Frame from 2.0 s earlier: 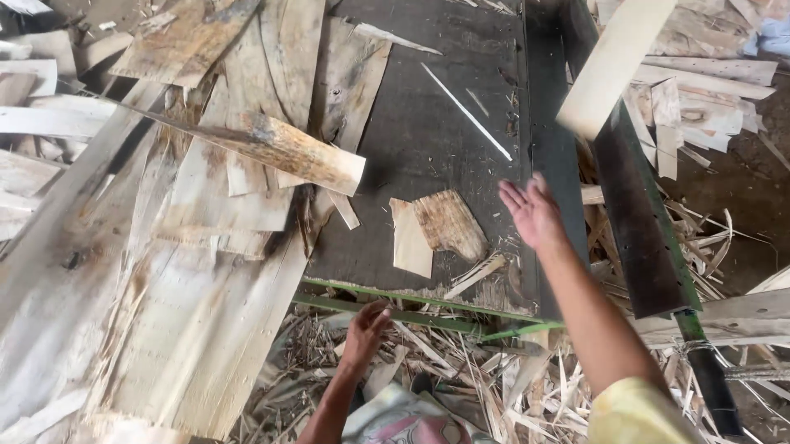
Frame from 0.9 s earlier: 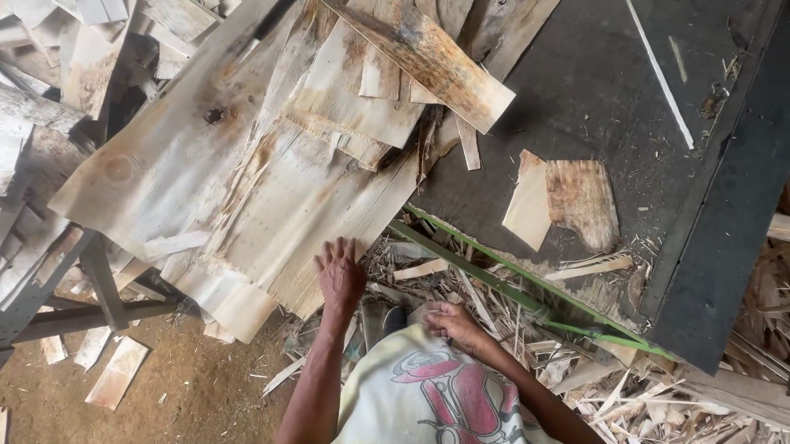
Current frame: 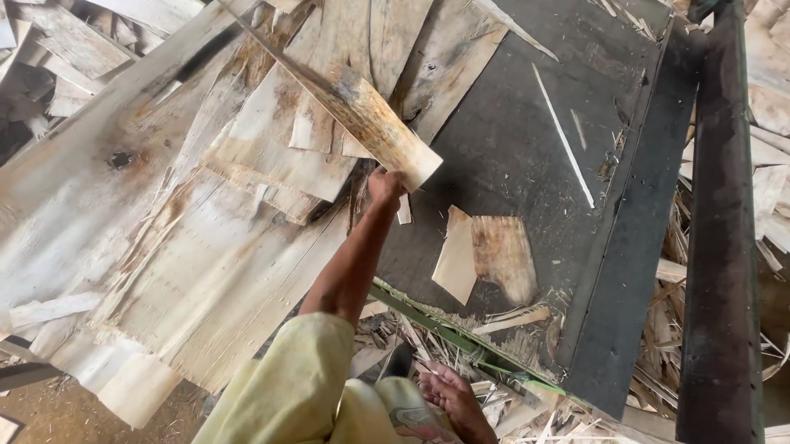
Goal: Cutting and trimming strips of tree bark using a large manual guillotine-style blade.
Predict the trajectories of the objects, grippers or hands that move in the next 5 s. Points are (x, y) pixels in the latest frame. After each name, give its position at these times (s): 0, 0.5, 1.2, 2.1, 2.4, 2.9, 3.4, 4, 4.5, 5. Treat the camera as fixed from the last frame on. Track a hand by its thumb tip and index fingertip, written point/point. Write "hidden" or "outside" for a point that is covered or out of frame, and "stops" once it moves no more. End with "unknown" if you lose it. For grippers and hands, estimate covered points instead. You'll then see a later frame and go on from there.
guillotine blade with green lever arm: (722, 284) (722, 284) (722, 284) outside outside (711, 342) outside (774, 358) (684, 335) (724, 348)
long tapered brown bark strip: (383, 130) (455, 300) (607, 417) (695, 358) (695, 354) (687, 340) (636, 361) (615, 324) (613, 318) (609, 319)
left hand: (401, 176)/(396, 169) (409, 335)/(409, 334) (524, 413)/(523, 404) (598, 358)/(592, 353) (599, 353)/(592, 350) (591, 347)/(583, 349) (513, 351)/(512, 335) (530, 279)/(530, 261) (535, 280)/(534, 260) (515, 327)/(510, 312)
right hand: (436, 377)/(429, 366) (455, 330)/(460, 320) (553, 407)/(548, 398) outside outside outside outside outside outside outside

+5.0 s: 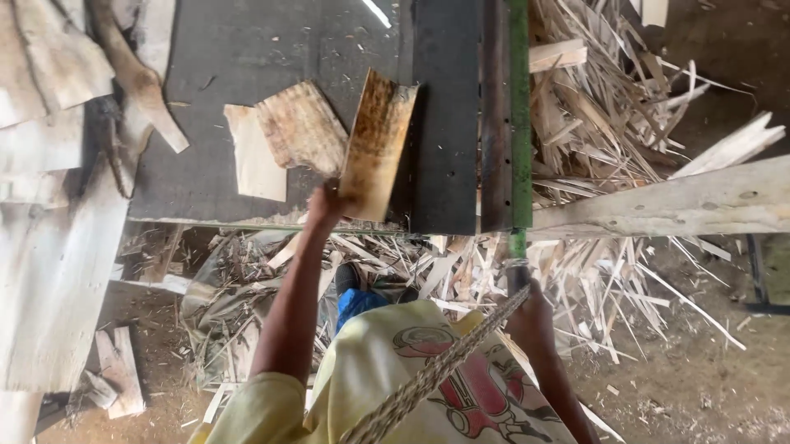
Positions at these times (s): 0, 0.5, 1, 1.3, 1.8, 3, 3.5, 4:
guillotine blade with green lever arm: (506, 117) (508, 112) (516, 119) (516, 119) (507, 72) stops
long tapered brown bark strip: (377, 146) (421, 147) (424, 155) (423, 159) (395, 162) hidden hidden hidden
left hand: (353, 196)/(348, 184) (406, 215)/(408, 201) (419, 221)/(384, 189) (409, 217)/(392, 201) (396, 222)/(393, 209) (118, 256)/(117, 242) (157, 290)/(135, 251) (147, 283)/(128, 249)
right hand: (499, 296)/(515, 279) (505, 297)/(519, 283) (505, 297)/(520, 280) (514, 303)/(522, 285) (499, 293)/(483, 279) (240, 265)/(240, 260) (283, 215)/(295, 188) (328, 166)/(330, 148)

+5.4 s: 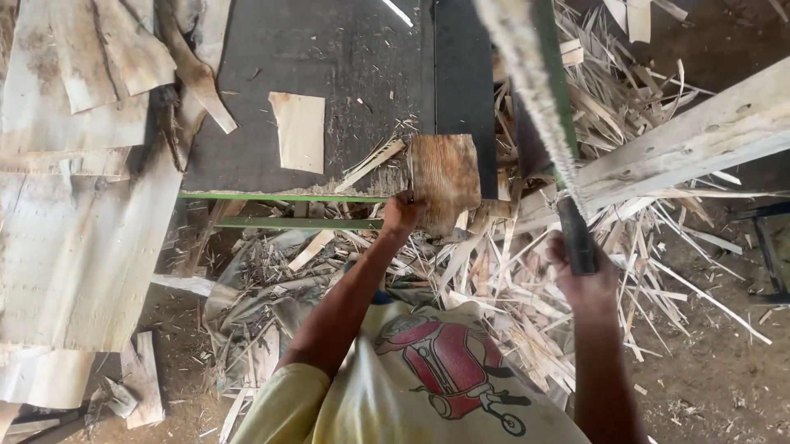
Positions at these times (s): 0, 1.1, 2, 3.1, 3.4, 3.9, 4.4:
guillotine blade with green lever arm: (546, 86) (516, 97) (532, 68) (501, 65) (510, 4) (511, 38) (515, 41)
short mottled brown bark piece: (443, 176) (468, 116) (461, 147) (429, 145) (401, 169) hidden hidden
left hand: (428, 200)/(427, 195) (462, 142)/(460, 151) (428, 143)/(418, 149) (401, 168)/(396, 170) (363, 180)/(365, 176) (305, 170)/(257, 179) (312, 158)/(276, 159)
right hand: (585, 232)/(567, 224) (516, 237)/(521, 225) (552, 199)/(554, 200) (513, 219)/(516, 216) (524, 223)/(535, 221) (529, 225)/(540, 225) (529, 222)/(539, 216)

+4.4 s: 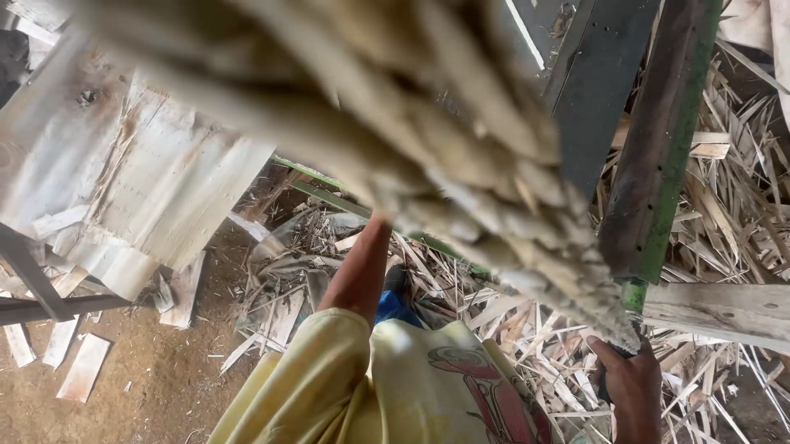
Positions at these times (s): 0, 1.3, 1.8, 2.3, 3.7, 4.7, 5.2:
guillotine blade with green lever arm: (660, 142) (658, 175) (618, 189) (628, 149) hidden hidden hidden
small pale veneer piece: hidden (559, 197) (571, 189) (473, 166) hidden hidden hidden
wide stained veneer sheet: hidden hidden hidden hidden (222, 57) (163, 35) (178, 93)
left hand: (398, 176)/(366, 164) (530, 206)/(533, 217) (543, 202)/(543, 207) (453, 209)/(458, 210) (181, 183)/(144, 173) (187, 181)/(145, 172) (144, 174)/(134, 164)
right hand: (589, 340)/(604, 338) (623, 352)/(631, 340) (557, 330)/(568, 326) (570, 328)/(577, 324) (274, 134)/(290, 126) (252, 110)/(262, 113) (283, 197)/(294, 201)

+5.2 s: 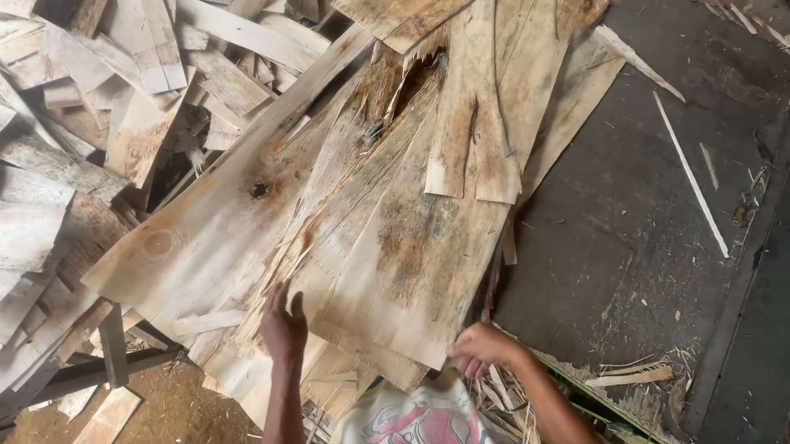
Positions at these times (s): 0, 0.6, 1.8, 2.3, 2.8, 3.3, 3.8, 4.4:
long split veneer strip: (481, 86) (480, 105) (482, 206) (477, 207) (475, 211) (507, 217) (485, 232) (485, 232)
left hand: (303, 296)/(292, 281) (410, 269)/(388, 241) (407, 267)/(387, 240) (422, 238)/(401, 217) (427, 197)/(416, 199) (465, 220)/(460, 225) (422, 238)/(409, 213) (424, 234)/(398, 209)
right hand: (452, 348)/(456, 350) (474, 213)/(501, 183) (528, 394)/(529, 377) (439, 368)/(469, 328) (426, 365)/(465, 321) (461, 385)/(495, 346) (481, 265)/(488, 250) (435, 113)/(429, 114)

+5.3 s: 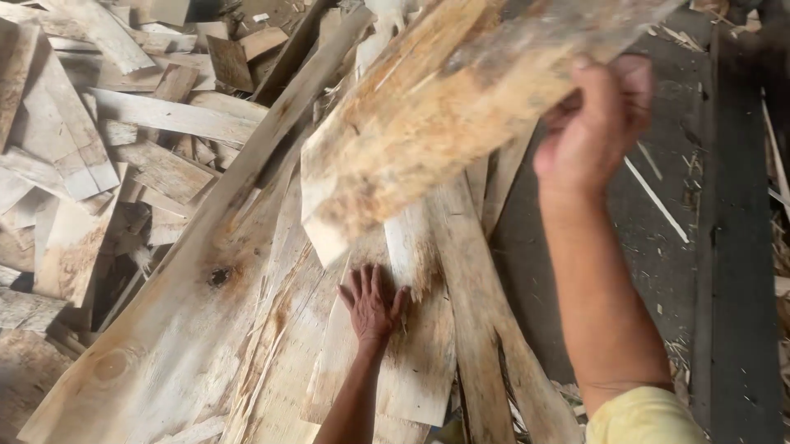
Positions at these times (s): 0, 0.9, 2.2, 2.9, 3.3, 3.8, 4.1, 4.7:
wide forked brown bark piece: (444, 117) (551, 328) (671, 395) (745, 393) (754, 387) (773, 344) (759, 340) (741, 333)
left hand: (400, 287)/(371, 263) (490, 385)/(449, 355) (573, 417)/(530, 390) (653, 442)/(622, 428) (672, 428)/(667, 422) (689, 381)/(680, 367) (676, 377)/(673, 368) (667, 380)/(663, 369)
right hand: (575, 73)/(589, 86) outside outside outside outside outside outside outside

